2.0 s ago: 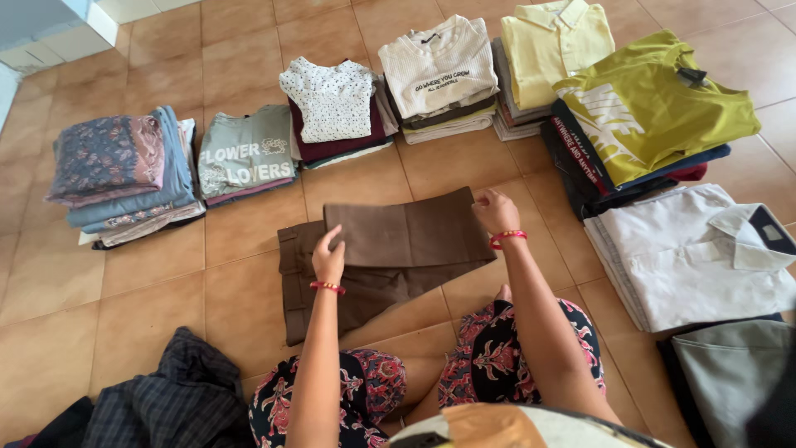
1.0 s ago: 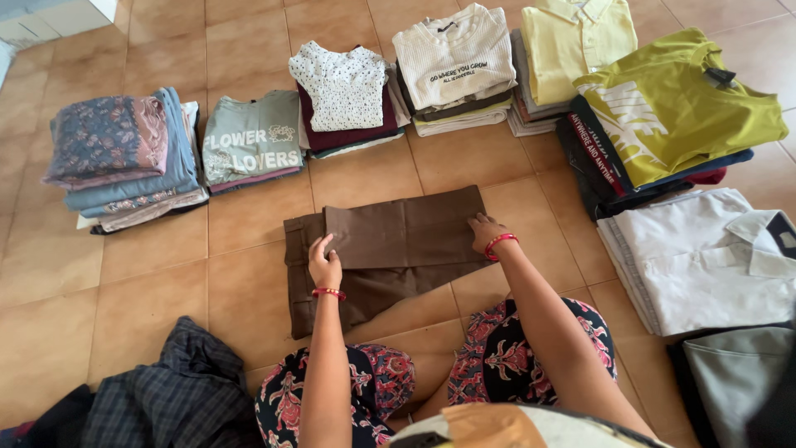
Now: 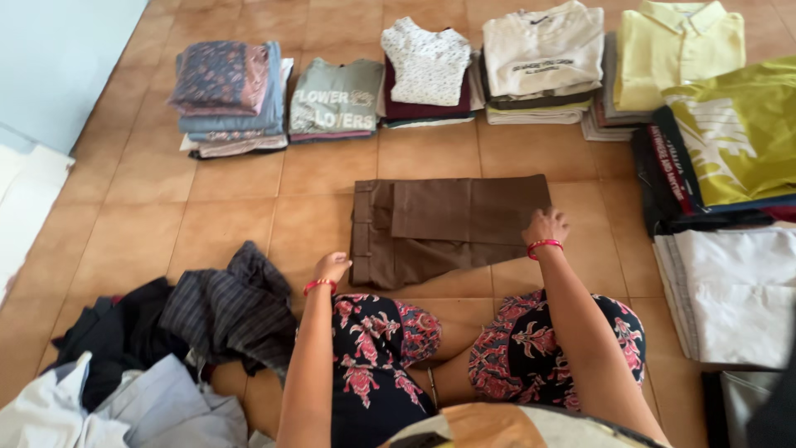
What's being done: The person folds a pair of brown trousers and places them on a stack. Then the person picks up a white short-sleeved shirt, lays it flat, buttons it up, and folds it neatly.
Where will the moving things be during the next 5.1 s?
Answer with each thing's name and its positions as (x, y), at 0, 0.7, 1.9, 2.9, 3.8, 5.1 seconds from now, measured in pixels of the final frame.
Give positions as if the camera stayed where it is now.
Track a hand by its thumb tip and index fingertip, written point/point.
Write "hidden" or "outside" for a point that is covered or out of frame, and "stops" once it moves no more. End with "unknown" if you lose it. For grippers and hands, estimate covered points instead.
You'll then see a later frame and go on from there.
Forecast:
left hand: (356, 258)/(348, 249) (357, 231)/(352, 221) (357, 257)/(360, 235) (346, 255)/(346, 247) (347, 258)/(345, 260) (354, 245)/(357, 237)
right hand: (527, 233)/(538, 216) (466, 237)/(470, 231) (364, 266)/(372, 235) (373, 270)/(377, 250) (366, 275)/(371, 268) (427, 272)/(421, 267)

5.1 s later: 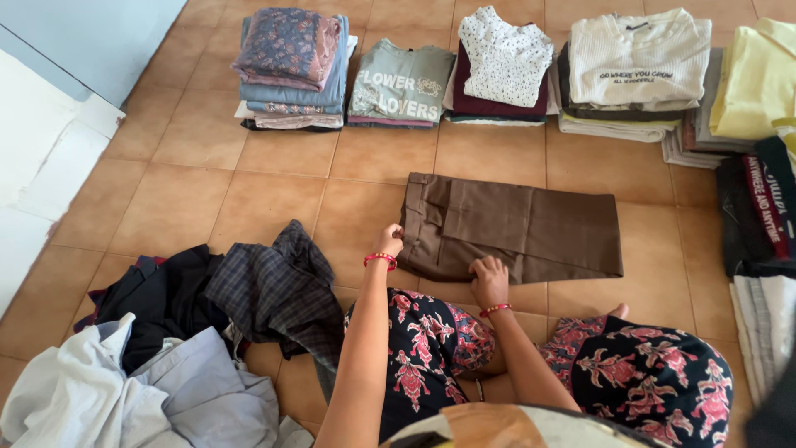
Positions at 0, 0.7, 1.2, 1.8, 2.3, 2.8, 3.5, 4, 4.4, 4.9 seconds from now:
brown trousers: (510, 229) (504, 231) (503, 232) (504, 231) (504, 231) (497, 233) (502, 246) (491, 250) (478, 249) (479, 247)
left hand: (403, 240)/(405, 232) (411, 240)/(409, 239) (405, 243)/(396, 231) (404, 248)/(394, 246) (402, 248)/(396, 249) (398, 249)/(383, 228) (414, 280)/(398, 275) (416, 282)/(402, 272) (445, 232)/(444, 242) (445, 234)/(439, 240)
right hand: (478, 278)/(472, 272) (463, 280)/(459, 277) (468, 280)/(462, 277) (469, 280)/(462, 276) (469, 281)/(462, 276) (527, 259)/(520, 250) (600, 247)/(610, 256) (558, 223)/(572, 209) (485, 236)/(488, 228) (544, 221)/(543, 218)

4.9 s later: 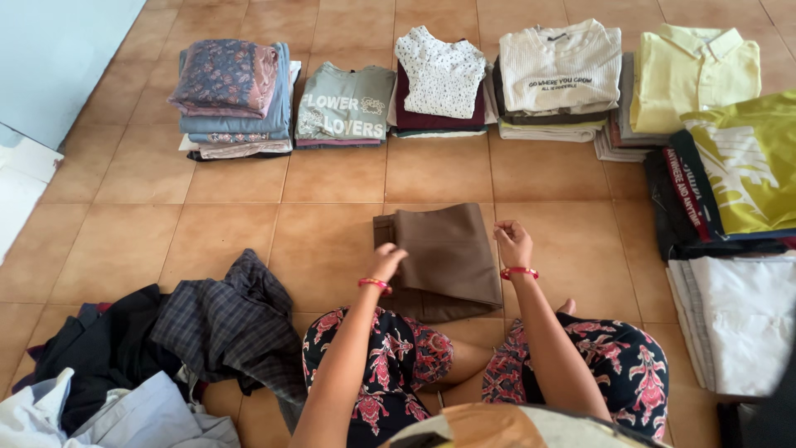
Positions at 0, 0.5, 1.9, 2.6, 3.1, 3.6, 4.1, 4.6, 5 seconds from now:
brown trousers: (440, 259) (429, 261) (426, 265) (422, 261) (430, 260) (433, 259) (476, 272) (650, 390) (646, 409)
left hand: (406, 250)/(401, 256) (392, 260)/(378, 245) (386, 277)/(374, 278) (375, 231)/(342, 216) (384, 246)/(371, 257) (400, 275)/(378, 271) (431, 263)/(421, 248) (572, 344)/(579, 316) (572, 360)/(575, 337)
right hand: (498, 227)/(497, 224) (446, 258)/(457, 233) (459, 289)/(466, 281) (464, 260)/(475, 247) (468, 257)/(480, 254) (467, 248)/(481, 252) (525, 264)/(532, 253) (752, 440)/(753, 419) (739, 447)/(723, 438)

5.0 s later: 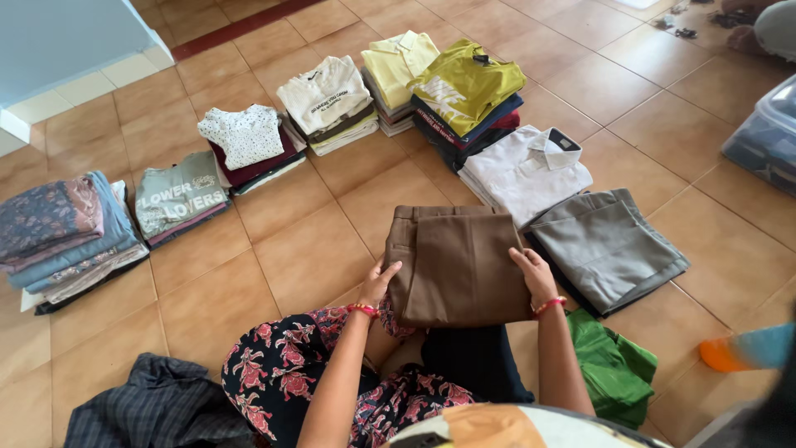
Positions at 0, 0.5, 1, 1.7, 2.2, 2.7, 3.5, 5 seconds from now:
brown trousers: (460, 266) (480, 262) (596, 271) (616, 243) (621, 246) (624, 242) (622, 258) (620, 263)
left hand: (398, 264)/(399, 251) (427, 247)/(429, 232) (558, 232)/(562, 217) (545, 232)/(539, 234) (565, 249)/(556, 248) (557, 250)/(545, 244) (541, 254)/(542, 249) (616, 204)/(608, 206)
right hand: (513, 252)/(510, 255) (547, 252)/(538, 243) (677, 273)/(670, 266) (655, 262)/(665, 264) (641, 271)/(665, 274) (594, 262)/(613, 239) (570, 289)/(581, 257) (642, 177)/(646, 177)

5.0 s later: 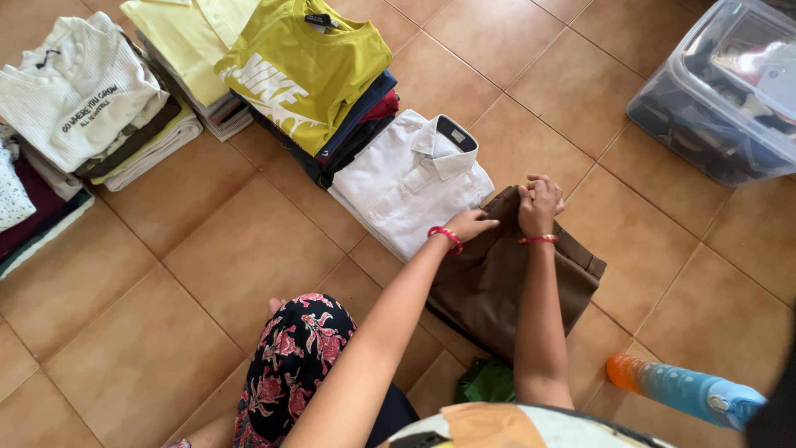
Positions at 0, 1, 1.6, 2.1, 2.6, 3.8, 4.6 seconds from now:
brown trousers: (512, 276) (515, 270) (515, 266) (510, 258) (509, 260) (509, 260) hidden
left hand: (499, 225)/(492, 220) (440, 282)/(428, 274) (454, 301)/(423, 266) (439, 294)/(418, 268) (439, 294)/(427, 277) (202, 445)/(192, 429) outside
right hand: (522, 188)/(527, 189) (491, 253)/(511, 236) (461, 321)/(478, 283) (538, 239)/(557, 228) (528, 240)/(546, 229) (188, 396)/(187, 362) outside

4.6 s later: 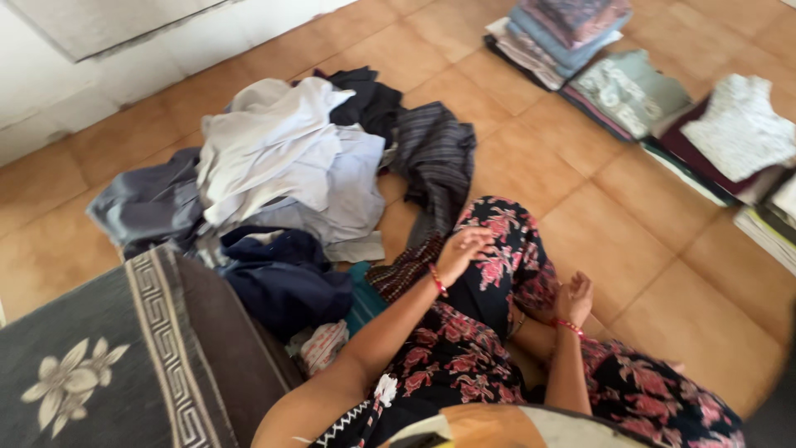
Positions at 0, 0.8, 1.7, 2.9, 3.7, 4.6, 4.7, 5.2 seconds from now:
white short-sleeved shirt: (271, 147) (271, 147) (286, 142) (509, 204) (519, 216) (695, 296) (687, 267) (636, 228)
left hand: (478, 242)/(485, 234) (378, 202)/(370, 192) (404, 187)/(397, 164) (437, 213)/(429, 197) (540, 166)/(543, 152) (524, 173)/(525, 171) (489, 106)/(491, 106) (554, 119)/(483, 86)
right hand: (570, 278)/(576, 266) (440, 213)/(446, 202) (431, 220)/(447, 206) (718, 280)/(706, 257) (616, 267)/(616, 251) outside outside outside

